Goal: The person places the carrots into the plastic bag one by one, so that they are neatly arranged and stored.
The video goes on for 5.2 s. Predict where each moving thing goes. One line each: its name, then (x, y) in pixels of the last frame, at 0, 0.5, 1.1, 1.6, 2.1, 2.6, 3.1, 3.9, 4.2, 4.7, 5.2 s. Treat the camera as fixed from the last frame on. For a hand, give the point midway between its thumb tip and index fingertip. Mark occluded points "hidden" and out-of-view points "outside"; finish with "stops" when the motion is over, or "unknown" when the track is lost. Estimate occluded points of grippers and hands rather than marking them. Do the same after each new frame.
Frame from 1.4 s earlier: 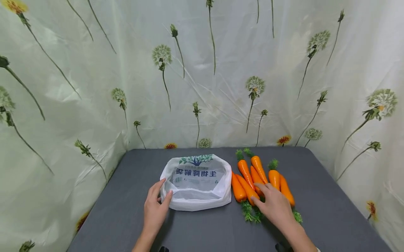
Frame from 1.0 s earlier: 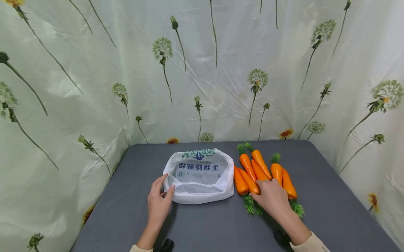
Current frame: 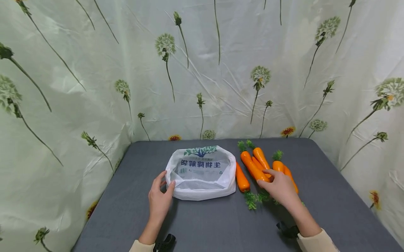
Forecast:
orange toy carrot: (258, 174) (260, 163) (242, 162) (228, 155) (209, 158) (204, 167) (200, 179) (199, 184) (202, 184) stops
left hand: (167, 178) (167, 178) (167, 178) (166, 179) (168, 185) stops
right hand: (260, 177) (260, 172) (242, 170) (226, 165) (209, 167) (208, 173) (207, 183) (206, 187) (207, 187) (208, 177) (225, 167)

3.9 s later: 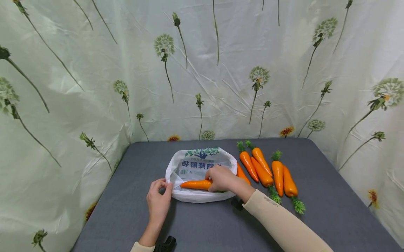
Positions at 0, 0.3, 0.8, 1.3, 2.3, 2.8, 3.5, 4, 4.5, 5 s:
orange toy carrot: (242, 175) (242, 175) (242, 175) (242, 175) (242, 175) (238, 177) (235, 173) (238, 163) (236, 156) (231, 150)
right hand: (206, 188) (207, 187) (208, 177) (225, 168) (239, 178) (239, 179) (237, 173) (242, 166) (240, 160) (236, 154)

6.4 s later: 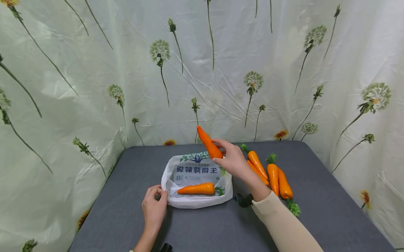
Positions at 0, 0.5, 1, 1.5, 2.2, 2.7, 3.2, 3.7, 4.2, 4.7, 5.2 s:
orange toy carrot: (210, 146) (196, 153) (193, 163) (194, 175) (196, 181) (197, 181) stops
right hand: (210, 151) (198, 157) (196, 166) (200, 176) (201, 181) (201, 179) (202, 172) (214, 164) (231, 165) (248, 168) (256, 173)

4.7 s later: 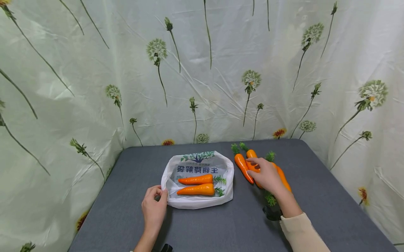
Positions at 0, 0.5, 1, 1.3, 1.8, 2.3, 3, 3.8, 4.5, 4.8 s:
orange toy carrot: (254, 170) (254, 170) (255, 173) (256, 173) (255, 173) (255, 171) (256, 168) (248, 160) (227, 156) (218, 158)
right hand: (247, 167) (255, 171) (255, 175) (254, 177) (255, 178) (256, 177) (257, 172) (250, 165) (229, 162) (219, 163)

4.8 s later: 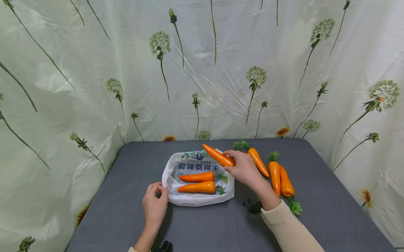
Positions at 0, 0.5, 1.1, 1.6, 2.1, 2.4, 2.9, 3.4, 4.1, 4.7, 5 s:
orange toy carrot: (220, 157) (209, 159) (197, 164) (196, 169) stops
right hand: (222, 162) (211, 164) (202, 167) (201, 168) (201, 169) (200, 168) (200, 169) (201, 167) (213, 163) (240, 163) (253, 165)

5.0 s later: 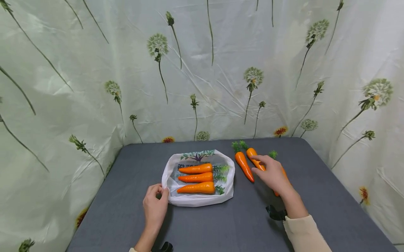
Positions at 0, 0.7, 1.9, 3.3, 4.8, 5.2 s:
orange toy carrot: (285, 181) (284, 181) (287, 179) (274, 170) (237, 158) (222, 155)
right hand: (251, 164) (275, 177) (287, 181) (274, 174) (238, 162) (225, 160)

